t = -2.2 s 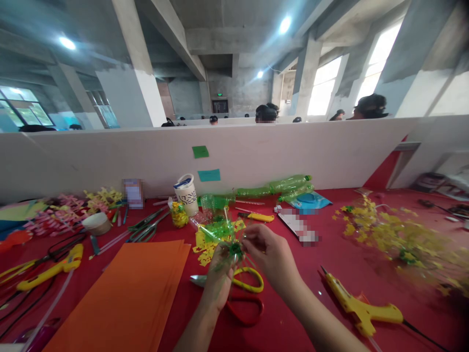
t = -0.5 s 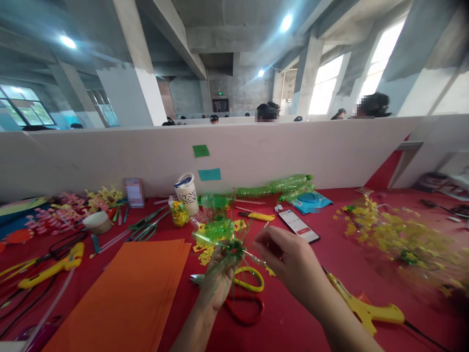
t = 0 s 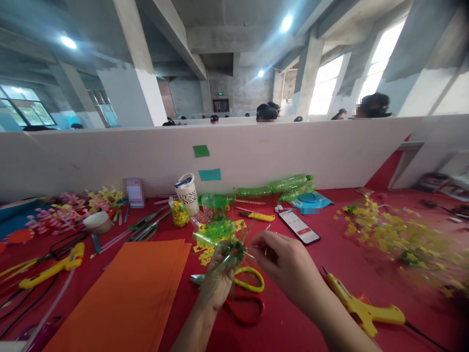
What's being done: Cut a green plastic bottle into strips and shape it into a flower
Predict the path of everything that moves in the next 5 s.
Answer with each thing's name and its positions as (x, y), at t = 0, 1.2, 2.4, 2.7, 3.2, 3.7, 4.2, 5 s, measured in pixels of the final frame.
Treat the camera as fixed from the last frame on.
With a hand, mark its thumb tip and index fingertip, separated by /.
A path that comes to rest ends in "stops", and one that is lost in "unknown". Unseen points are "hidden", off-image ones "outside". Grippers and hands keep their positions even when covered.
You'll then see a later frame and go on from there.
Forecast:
green plastic bottle top cut into strips: (237, 250) (224, 243) (197, 258) (204, 261) (231, 276) (237, 272) stops
scissors with red and yellow handles: (234, 289) (234, 289) (224, 267) (232, 232) (229, 245) stops
yellow hot glue gun: (358, 306) (358, 306) (358, 306) (358, 306) (358, 306) (358, 306) (358, 306) (317, 268)
left hand: (231, 255)/(226, 239) (223, 247)/(220, 241) (203, 262)/(201, 256) (208, 263)/(207, 252) (219, 294)/(221, 257) (204, 266)/(207, 256) (206, 266)/(206, 256) (212, 263)/(210, 250)
right hand: (257, 250)/(256, 253) (271, 230)/(269, 237) (232, 283)/(232, 271) (226, 245)/(227, 241) (252, 271)/(245, 262) (253, 262)/(254, 258) (277, 266)/(275, 260) (325, 287)/(313, 269)

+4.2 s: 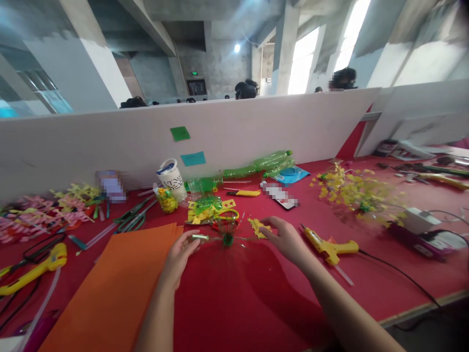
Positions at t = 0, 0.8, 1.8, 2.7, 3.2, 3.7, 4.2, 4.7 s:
yellow hot glue gun: (325, 247) (295, 222) (288, 208) (288, 210) (288, 210) (286, 212) (292, 211) (266, 212)
small yellow star cutout: hidden hidden hidden (273, 224) (270, 226) (269, 227) (273, 226) (229, 223)
left hand: (199, 239)/(199, 232) (204, 232)/(201, 222) (268, 236)/(272, 240) (274, 227)/(273, 230) (269, 228)/(269, 233) (269, 228)/(270, 234) (273, 226)/(276, 236) (229, 226)/(231, 230)
right hand: (263, 227)/(261, 224) (301, 235)/(292, 225) (282, 217)/(279, 218) (279, 220)/(277, 219) (277, 222)/(278, 222) (276, 224)/(278, 225) (277, 223)/(279, 224) (256, 224)/(252, 223)

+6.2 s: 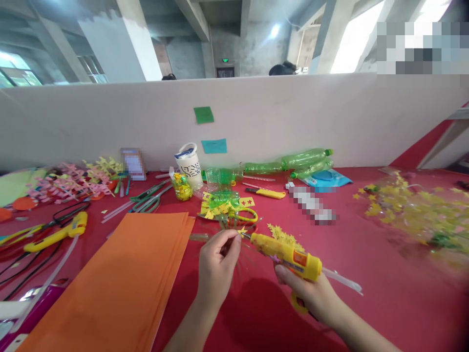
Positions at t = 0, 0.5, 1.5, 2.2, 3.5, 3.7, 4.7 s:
green plastic bottle top cut into strips: (229, 229) (229, 229) (229, 229) (229, 229) (249, 251) stops
yellow hot glue gun: (289, 257) (291, 251) (281, 286) (300, 228) (278, 235) (277, 234) (282, 254)
small yellow star cutout: (243, 233) (243, 235) hidden hidden (256, 245) stops
left hand: (240, 238)/(243, 239) (240, 241)/(243, 245) (258, 255)/(256, 267) unknown
right hand: (277, 265)/(279, 280) (278, 257)/(276, 254) (277, 272)/(267, 265) (275, 227)/(278, 232) (266, 243)/(270, 247) (266, 243)/(272, 248) (269, 249)/(265, 251)

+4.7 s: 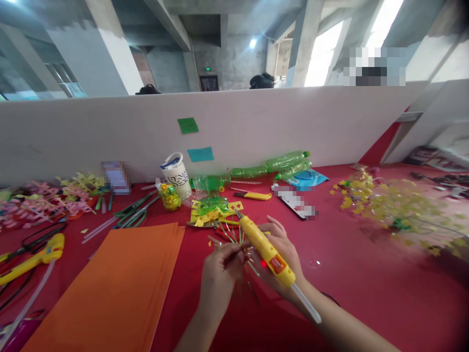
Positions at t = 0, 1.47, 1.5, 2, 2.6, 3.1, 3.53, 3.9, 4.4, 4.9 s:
green plastic bottle top cut into strips: (240, 254) (235, 243) stops
yellow hot glue gun: (267, 251) (296, 207) (296, 206) (293, 216) (276, 221) (293, 216) (278, 240) (279, 242) (281, 251) (274, 262)
small yellow star cutout: (245, 246) (226, 231) stops
small yellow star cutout: hidden hidden hidden hidden hidden hidden (255, 256) (256, 256) (242, 249) (228, 238)
left hand: (245, 252)/(247, 251) (221, 236)/(210, 223) (220, 235)/(210, 222) (233, 258)/(236, 241) (242, 265)/(251, 251) (246, 264)/(251, 250) (248, 263)/(253, 265) (250, 263)/(254, 265) (240, 255)/(244, 256) (225, 245)/(227, 244)
right hand: (255, 248)/(252, 250) (280, 212)/(271, 216) (280, 212)/(272, 218) (281, 227)/(283, 234) (277, 232)/(278, 230) (275, 227)/(278, 227) (261, 253)/(265, 251) (264, 255)/(266, 252) (263, 259)/(262, 254) (262, 270)/(261, 273)

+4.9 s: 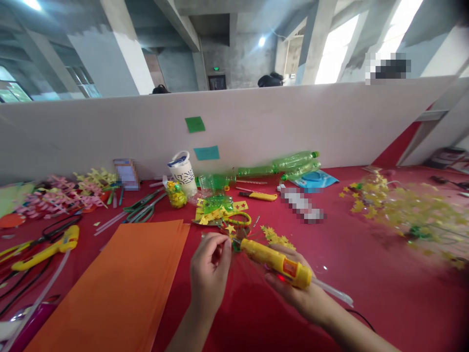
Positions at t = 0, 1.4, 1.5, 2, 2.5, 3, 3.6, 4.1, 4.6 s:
yellow hot glue gun: (278, 264) (277, 263) (277, 263) (290, 262) (289, 271) (290, 246) (293, 237) (299, 226) (300, 225)
small yellow star cutout: (232, 238) (232, 237) (232, 236) (251, 255) (250, 258) hidden hidden hidden hidden
left hand: (229, 244)/(231, 244) (228, 244)/(232, 245) (228, 245)/(231, 245) (248, 251)/(250, 261) (248, 254)/(249, 263) (237, 245)/(237, 232) (226, 243)/(218, 217) (274, 287)/(277, 261) (228, 288)/(240, 280)
right hand: (265, 272)/(265, 275) (264, 273)/(267, 283) (265, 272)/(269, 283) (271, 258)/(275, 264) (270, 263)/(276, 270) (274, 247)/(277, 252) (280, 244)/(279, 245) (282, 234)/(285, 239) (283, 232)/(285, 237)

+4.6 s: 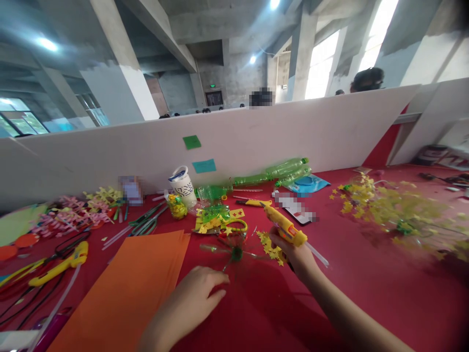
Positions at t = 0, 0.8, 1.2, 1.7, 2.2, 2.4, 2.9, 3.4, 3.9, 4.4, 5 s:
green plastic bottle top cut into strips: (237, 253) (237, 253) (237, 253) (236, 254) (235, 252) (235, 253) (235, 255) (235, 255) (234, 254) (234, 254) (226, 250)
yellow hot glue gun: (286, 227) (277, 234) (272, 233) (255, 241) (255, 239) (255, 238) (254, 240) (253, 239) (253, 238) (253, 238) (266, 231)
left hand: (223, 288)/(234, 281) (227, 243)/(230, 240) (227, 244)/(228, 244) (233, 247)/(234, 246) (238, 253)/(240, 250) (238, 253)/(240, 251) (239, 253)/(241, 253) (239, 254)/(241, 253) (238, 254)/(242, 254) (238, 254)/(240, 252) (219, 241)/(212, 241)
right hand: (270, 234)/(273, 238) (263, 243)/(265, 246) (260, 244)/(261, 245) (242, 248)/(242, 252) (246, 250)/(246, 251) (247, 249)/(246, 249) (247, 249)/(246, 249) (246, 249)/(247, 250) (244, 247)/(248, 250) (243, 248)/(247, 249) (253, 237)/(257, 241)

